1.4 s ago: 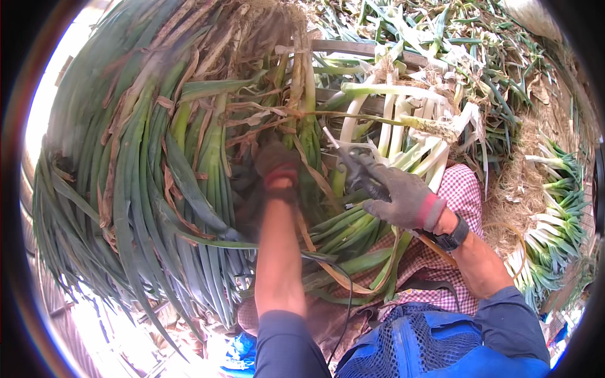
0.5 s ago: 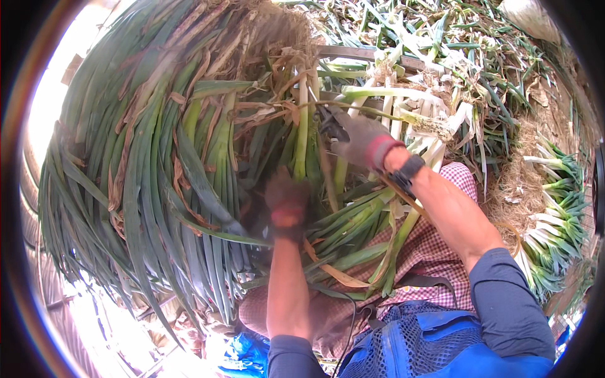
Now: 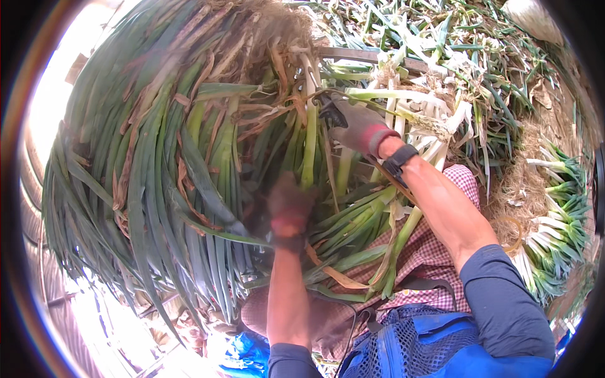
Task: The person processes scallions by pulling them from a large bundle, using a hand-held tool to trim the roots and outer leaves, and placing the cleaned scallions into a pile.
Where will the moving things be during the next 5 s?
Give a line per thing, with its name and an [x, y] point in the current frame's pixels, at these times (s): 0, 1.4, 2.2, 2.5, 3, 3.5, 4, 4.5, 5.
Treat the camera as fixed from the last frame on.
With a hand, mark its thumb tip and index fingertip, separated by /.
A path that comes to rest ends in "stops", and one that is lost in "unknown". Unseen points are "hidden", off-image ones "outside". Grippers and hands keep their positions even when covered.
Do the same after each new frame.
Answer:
black air gun with metal nozzle: [331, 111] [349, 156] [355, 128] [345, 110] [354, 116] [376, 155] [358, 166] [350, 155] [345, 128]
thick scallion: [310, 146] [313, 122] [324, 128] [324, 132] [328, 138] [355, 162] [351, 141] [351, 141] hidden
thin scallion: hidden hidden hidden hidden hidden hidden [299, 124] [318, 150] [321, 147]
left hand: [315, 187]/[297, 179] [311, 146]/[303, 138] [328, 157]/[313, 154] [327, 160]/[312, 156] [328, 163]/[311, 151] [349, 181]/[341, 173] [298, 148]/[293, 144] [311, 184]/[308, 177] [316, 188]/[313, 175]
right hand: [337, 133]/[336, 99] [357, 180]/[353, 146] [361, 151]/[359, 117] [352, 133]/[354, 109] [352, 135]/[359, 111] [378, 190]/[377, 146] [366, 196]/[357, 151] [357, 178]/[356, 141] [353, 150]/[354, 127]

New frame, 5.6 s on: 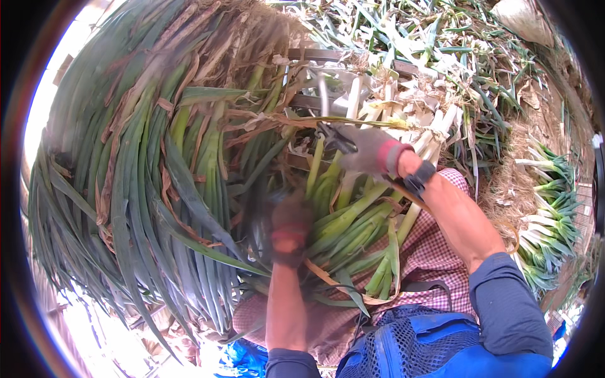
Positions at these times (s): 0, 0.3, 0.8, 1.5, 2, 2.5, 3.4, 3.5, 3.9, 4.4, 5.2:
black air gun with metal nozzle: [337, 140] [374, 153] [437, 105] [409, 160] [485, 189] hidden hidden hidden hidden hidden hidden
thin scallion: [317, 159] [327, 157] [326, 154] [320, 144] hidden hidden hidden hidden hidden hidden hidden
bunch of peeled scallions: hidden hidden hidden [330, 154] [341, 148] [338, 152] [347, 178] [348, 178] [297, 178] [315, 185] [314, 175]
left hand: [308, 203]/[306, 190] [308, 204]/[309, 188] [312, 197]/[309, 180] [333, 169]/[317, 158] [352, 170]/[323, 145] [356, 185]/[325, 153] [341, 194]/[334, 173] [352, 200]/[338, 169] [336, 198]/[311, 171] [351, 222]/[334, 193] [345, 211]/[330, 188]
right hand: [344, 163]/[342, 138] [381, 179]/[374, 139] [444, 126]/[433, 93] [421, 187]/[417, 140] [477, 212]/[492, 184] [370, 132]/[370, 129] [346, 134]/[335, 124] [333, 133]/[325, 127] [358, 210]/[358, 177] [344, 103]/[323, 51] unknown

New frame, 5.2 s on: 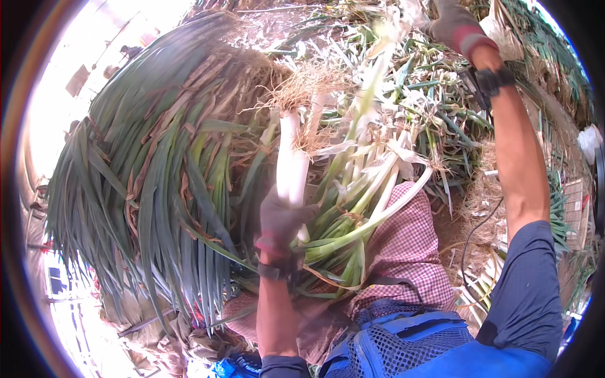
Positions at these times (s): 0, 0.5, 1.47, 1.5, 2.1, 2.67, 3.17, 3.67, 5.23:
bunch of peeled scallions: [291, 181] [306, 179] [314, 196] [307, 194] [426, 23] [491, 69] [595, 175] [517, 274] hidden
left hand: [315, 208]/[303, 191] [325, 205]/[311, 187] [357, 233]/[352, 220] [356, 234]/[350, 220] [351, 235]/[335, 220] [339, 233]/[325, 218] [323, 228]/[317, 215] [321, 231]/[315, 218] [365, 191]/[346, 166]
right hand: [415, 14]/outside [395, 60]/[397, 65] [352, 136]/[341, 130] [352, 121]/[340, 116] unknown

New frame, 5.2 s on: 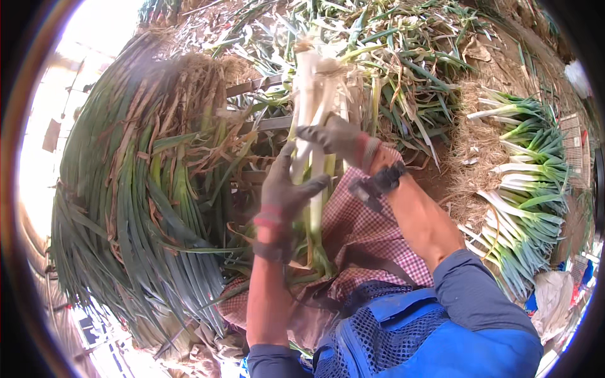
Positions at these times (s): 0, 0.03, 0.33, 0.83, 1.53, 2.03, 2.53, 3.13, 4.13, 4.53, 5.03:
bunch of peeled scallions: [307, 151] [307, 152] [244, 177] [240, 193] [274, 171] [295, 187] outside [265, 44] [575, 80] [522, 217] [533, 209]
left hand: [320, 169]/[295, 146] [322, 169]/[291, 143] [271, 179]/[258, 164] [274, 210]/[260, 187] [299, 189]/[281, 171] [324, 191]/[294, 157] [261, 223]/[247, 213] [317, 76]/[293, 84] [243, 218]/[246, 225] [247, 211]/[248, 214] [255, 206]/[254, 205]
right hand: [296, 142]/[295, 141] [292, 147]/[292, 148] [272, 158]/[270, 108] [249, 120]/[249, 110] [339, 10]/outside [327, 132]/[322, 126] unknown

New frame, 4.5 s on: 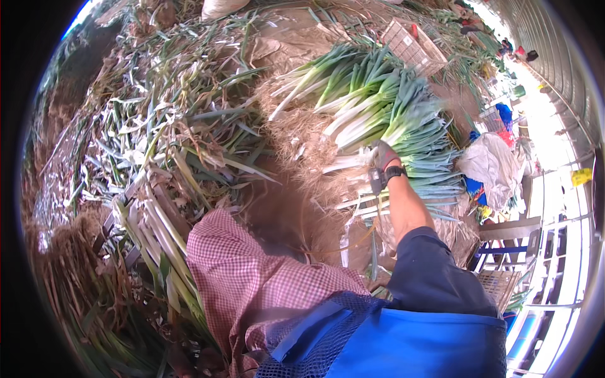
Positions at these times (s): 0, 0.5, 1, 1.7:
bunch of peeled scallions: [380, 156] [381, 142] [353, 136] [353, 136]
left hand: [175, 333]/[179, 334] [174, 326]/[175, 325] [176, 328]/[174, 323] [179, 272]/[169, 274]
right hand: [370, 138]/[365, 145] [368, 129]/[355, 145] [271, 165]/[275, 174] [170, 242]/[183, 222]

